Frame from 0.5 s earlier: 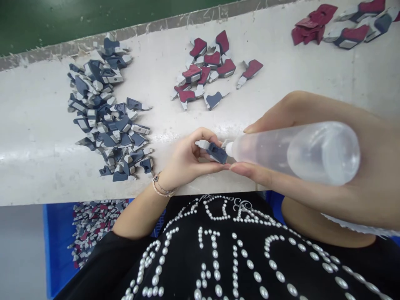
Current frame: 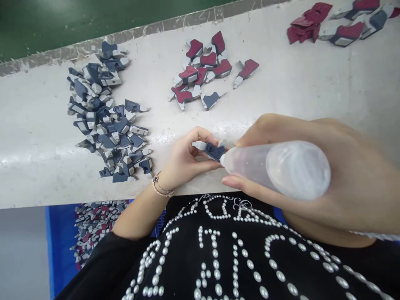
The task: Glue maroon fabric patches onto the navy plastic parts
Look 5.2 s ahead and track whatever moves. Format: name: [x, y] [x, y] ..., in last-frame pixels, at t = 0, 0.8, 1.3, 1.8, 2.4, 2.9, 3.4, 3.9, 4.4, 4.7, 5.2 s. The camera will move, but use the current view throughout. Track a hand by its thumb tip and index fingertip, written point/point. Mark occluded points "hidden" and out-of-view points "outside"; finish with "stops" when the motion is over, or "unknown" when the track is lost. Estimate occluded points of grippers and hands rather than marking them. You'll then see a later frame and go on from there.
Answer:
clear plastic glue bottle: [278, 167] [254, 117] [236, 126] stops
navy and grey plastic part: [213, 151] [210, 148] [215, 146] [221, 148] [223, 151] [225, 158] [227, 166] [228, 167] [226, 161] [230, 156] [226, 157]
maroon fabric patch: hidden hidden [284, 132] [236, 162] [226, 156] [229, 160] [229, 169] [231, 172] [226, 165] [227, 162] hidden
left hand: [229, 171]/[217, 147] [227, 172]/[209, 144] [226, 160]/[213, 144] [230, 160]/[218, 147] [231, 163]/[222, 151] [233, 170]/[224, 159] [238, 181]/[225, 167] [237, 184]/[225, 170] [232, 177]/[224, 161] [232, 169]/[228, 156] [236, 170]/[226, 157]
right hand: [223, 170]/[243, 163] [237, 127]/[233, 107] [279, 134]/[290, 139] [244, 163]/[237, 166] [232, 152]/[239, 158] [235, 156]/[248, 160] [238, 158]/[235, 169] [237, 162]/[234, 170] [235, 166]/[231, 161] [237, 163]/[227, 158] [239, 162]/[225, 160]

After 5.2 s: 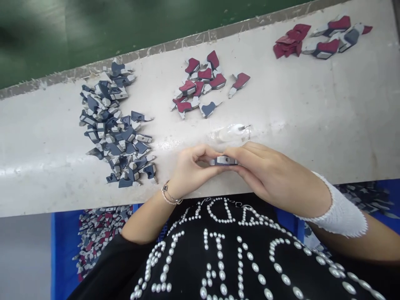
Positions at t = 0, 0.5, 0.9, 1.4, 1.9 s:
navy and grey plastic part: [224, 161] [230, 165] [232, 169] [229, 171] [228, 174]
left hand: [234, 172]/[224, 161] [234, 175]/[230, 168] [235, 181]/[226, 174] [234, 180]/[226, 178] [229, 181]/[226, 174]
right hand: [236, 165]/[223, 163] [234, 171]/[226, 168] [232, 175]/[229, 173] [236, 174]/[233, 179] [235, 183]/[226, 173]

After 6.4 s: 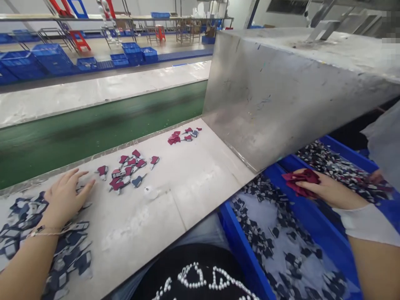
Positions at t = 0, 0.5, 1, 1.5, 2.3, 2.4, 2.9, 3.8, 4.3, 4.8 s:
clear plastic glue bottle: [150, 193] [150, 193] [150, 193] [150, 193] [143, 194] [142, 191] [149, 187] [135, 194] [133, 196] [129, 202]
bunch of maroon fabric patches: [301, 182] [209, 162] [203, 167] [201, 168] [190, 172] stops
navy and grey plastic part: hidden hidden hidden hidden [74, 182] [90, 189] [140, 204] [141, 213] stops
left hand: [91, 178]/[89, 173] [86, 196]/[90, 187] [79, 194]/[90, 187] [77, 198]/[81, 189] [69, 182]/[76, 177] [83, 188]/[90, 182] [145, 215]/[142, 202] [149, 221]/[143, 209] stops
right hand: [290, 172]/[289, 173] [203, 165]/[204, 157] [188, 155]/[191, 145] [169, 179]/[167, 166] [145, 201]/[145, 194] [142, 197]/[144, 193] [152, 203]/[152, 190] [137, 211]/[145, 198] [138, 213]/[143, 203] [135, 218]/[145, 206]

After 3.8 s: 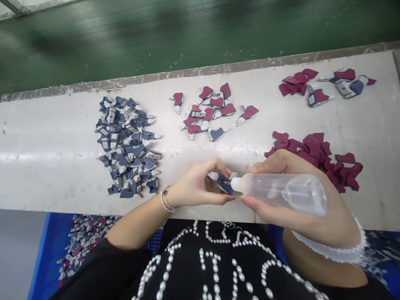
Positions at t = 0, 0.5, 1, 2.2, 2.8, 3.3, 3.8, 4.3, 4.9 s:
clear plastic glue bottle: [281, 190] [277, 194] [272, 203] [280, 203] [286, 195] [269, 195] [331, 170] [229, 161] [216, 156]
navy and grey plastic part: [223, 183] [225, 186] [221, 185] [222, 180] [224, 184] [222, 184] [215, 181] [190, 171] [171, 164]
left hand: [235, 203]/[226, 180] [233, 205]/[226, 183] [236, 206]/[226, 182] [230, 199]/[224, 178] [230, 199]/[225, 181] [230, 203]/[225, 184] [229, 207]/[215, 178] [207, 190]/[189, 168] [194, 181]/[171, 163]
right hand: [240, 195]/[262, 185] [238, 197]/[256, 192] [234, 204]/[260, 201] [241, 209]/[267, 203] [244, 202]/[260, 191] [232, 200]/[247, 188] [311, 170]/[298, 158] [225, 168]/[218, 160] [262, 142]/[262, 133]

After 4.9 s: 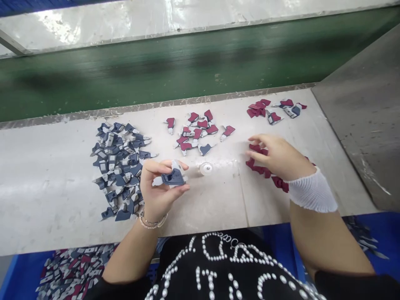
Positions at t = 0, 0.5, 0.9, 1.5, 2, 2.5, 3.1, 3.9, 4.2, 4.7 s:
navy and grey plastic part: [172, 177] [226, 213] [224, 201] [225, 200] [226, 202] [230, 209] [229, 209] [226, 213] [224, 215] [220, 231]
maroon fabric patch: hidden [254, 147] [251, 169] [229, 205] [227, 203] [231, 212] [231, 214] hidden hidden hidden
left hand: [192, 189]/[172, 175] [235, 230]/[223, 209] [233, 212]/[220, 200] [234, 207]/[223, 199] [238, 212]/[225, 203] [242, 227]/[226, 212] [239, 225]/[227, 215] [232, 220]/[226, 216] [235, 225]/[230, 212] [226, 226]/[219, 226]
right hand: [242, 153]/[241, 146] [250, 147]/[257, 145] [246, 172]/[248, 174] [232, 201]/[237, 206] [231, 198]/[239, 201] [232, 202]/[231, 208] [232, 205]/[231, 210] [240, 215]/[226, 218] [236, 219]/[221, 215] [235, 225]/[212, 224]

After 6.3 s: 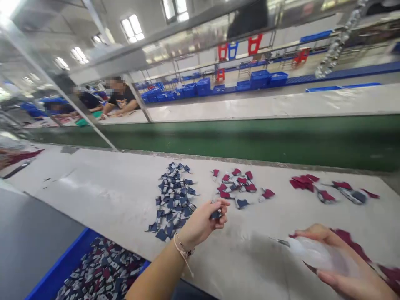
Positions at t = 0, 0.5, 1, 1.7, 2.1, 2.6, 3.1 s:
clear plastic glue bottle: hidden [323, 263] [295, 245] [283, 247] [281, 248] [279, 245] [279, 253]
navy and grey plastic part: [216, 213] [242, 232] [245, 242] [247, 245] [247, 246] [247, 245] [245, 242]
left hand: [221, 201]/[225, 206] [242, 219]/[245, 225] [263, 263]/[247, 239] [268, 272]/[248, 244] [268, 271]/[248, 244] [267, 269]/[248, 242] [263, 266]/[247, 239]

